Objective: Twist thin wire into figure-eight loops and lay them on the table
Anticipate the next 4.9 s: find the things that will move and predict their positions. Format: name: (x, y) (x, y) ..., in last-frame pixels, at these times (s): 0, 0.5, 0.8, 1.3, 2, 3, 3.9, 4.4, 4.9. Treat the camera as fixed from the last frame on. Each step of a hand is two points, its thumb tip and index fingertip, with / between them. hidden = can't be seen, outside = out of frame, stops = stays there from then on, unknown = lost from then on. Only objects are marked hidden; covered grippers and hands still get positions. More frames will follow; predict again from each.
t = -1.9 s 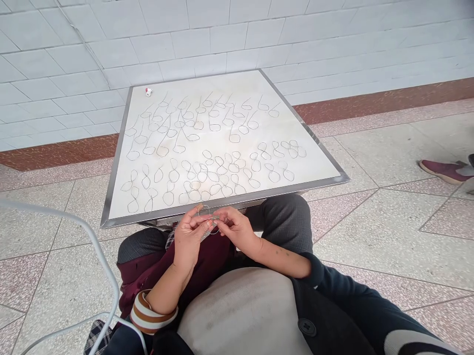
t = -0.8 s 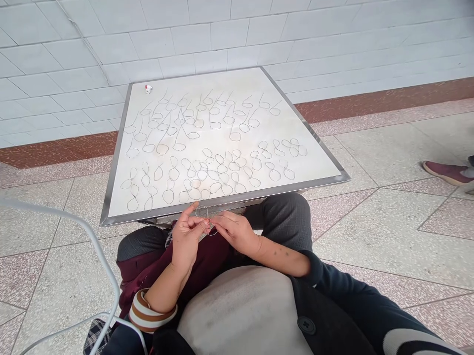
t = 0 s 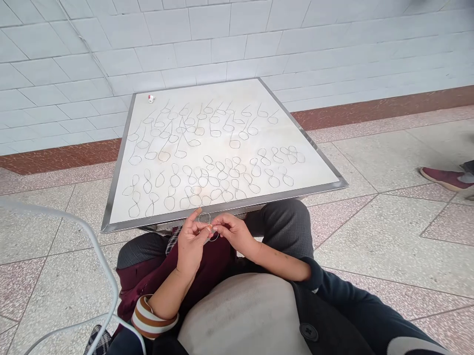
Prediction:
thin wire figure-eight loop: (210, 227) (209, 221) (210, 220) (211, 219) (315, 161) (301, 170) (297, 173) stops
left hand: (210, 224)/(201, 208) (208, 222)/(197, 206) (209, 223)/(197, 206) (205, 222)/(199, 207) (204, 219)/(199, 209) (209, 221)/(202, 211) (209, 222)/(209, 215) (223, 233)/(231, 230) (223, 234)/(232, 232)
right hand: (214, 225)/(212, 226) (217, 225)/(212, 223) (217, 225)/(213, 224) (219, 222)/(215, 220) (321, 163)/(315, 161) (307, 170)/(302, 171) (290, 211)/(280, 208) (261, 232)/(253, 233) (253, 173)/(248, 174)

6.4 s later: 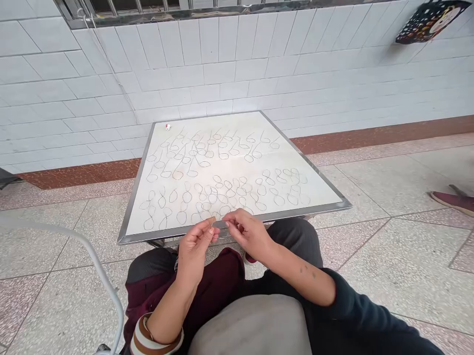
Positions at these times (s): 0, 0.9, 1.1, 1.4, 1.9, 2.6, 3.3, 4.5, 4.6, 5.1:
thin wire piece: (221, 221) (223, 228) (227, 227) (226, 231) (216, 233) (213, 232) (223, 240) (226, 246) (224, 242) (221, 236)
left hand: (213, 229)/(214, 219) (216, 236)/(220, 233) (220, 238)/(224, 236) (221, 239)/(218, 233) (208, 236)/(204, 231) (204, 233)/(198, 224) (219, 244)/(207, 219) (225, 246)/(212, 220) (223, 245)/(210, 219) (219, 240)/(208, 220)
right hand: (228, 224)/(224, 223) (226, 230)/(223, 222) (232, 221)/(228, 219) (234, 221)/(229, 223) (228, 228)/(222, 228) (228, 230)/(219, 230) (229, 230)/(216, 217) (226, 242)/(218, 244) (224, 239)/(220, 235) (222, 234)/(222, 232)

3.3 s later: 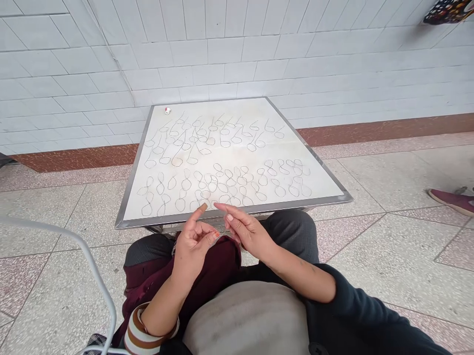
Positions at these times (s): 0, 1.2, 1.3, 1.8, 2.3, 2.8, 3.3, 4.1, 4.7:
left hand: (217, 232)/(205, 207) (223, 234)/(211, 209) (221, 233)/(208, 208) (217, 228)/(207, 209) (217, 229)/(208, 211) (223, 230)/(214, 211) (216, 226)/(207, 209) (220, 229)/(214, 211) (213, 224)/(206, 212)
right hand: (228, 218)/(215, 206) (224, 230)/(216, 232) (222, 227)/(218, 223) (221, 223)/(220, 220) (223, 226)/(222, 226) (219, 223)/(222, 228) (224, 222)/(223, 224) (228, 219)/(229, 222) (225, 229)/(225, 226)

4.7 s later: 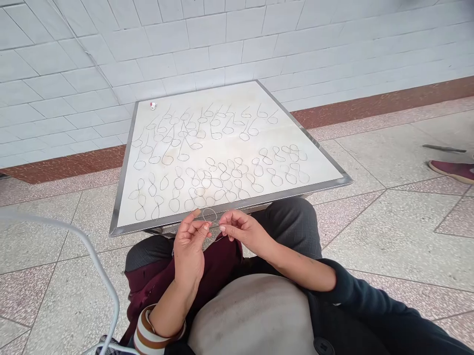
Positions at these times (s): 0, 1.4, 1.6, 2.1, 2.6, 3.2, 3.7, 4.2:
thin wire piece: (211, 220) (214, 225) (216, 222) (216, 224) (216, 221) (220, 223) stops
left hand: (207, 225)/(199, 212) (211, 224)/(203, 211) (213, 225)/(205, 210) (216, 227)/(209, 210) (219, 228)/(209, 210) (222, 229)/(209, 209) (222, 229)/(212, 211) (218, 227)/(208, 211)
right hand: (220, 228)/(220, 225) (218, 224)/(218, 224) (219, 224)/(219, 224) (222, 224)/(216, 221) (223, 220)/(222, 221) (227, 223)/(225, 221) (227, 225)/(224, 221) (230, 218)/(225, 219)

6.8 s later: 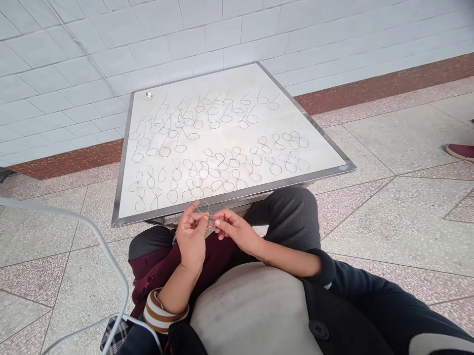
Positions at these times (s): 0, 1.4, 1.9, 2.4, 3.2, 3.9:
thin wire piece: (208, 218) (208, 218) (210, 218) (216, 221) (218, 219) (219, 214)
left hand: (208, 215)/(197, 202) (207, 216)/(197, 203) (210, 216)/(200, 203) (216, 219)/(203, 201) (217, 217)/(208, 202) (218, 219)/(209, 203)
right hand: (215, 223)/(214, 221) (217, 220)/(215, 221) (218, 218)/(215, 221) (218, 222)/(212, 215) (220, 217)/(214, 216) (223, 209)/(219, 211)

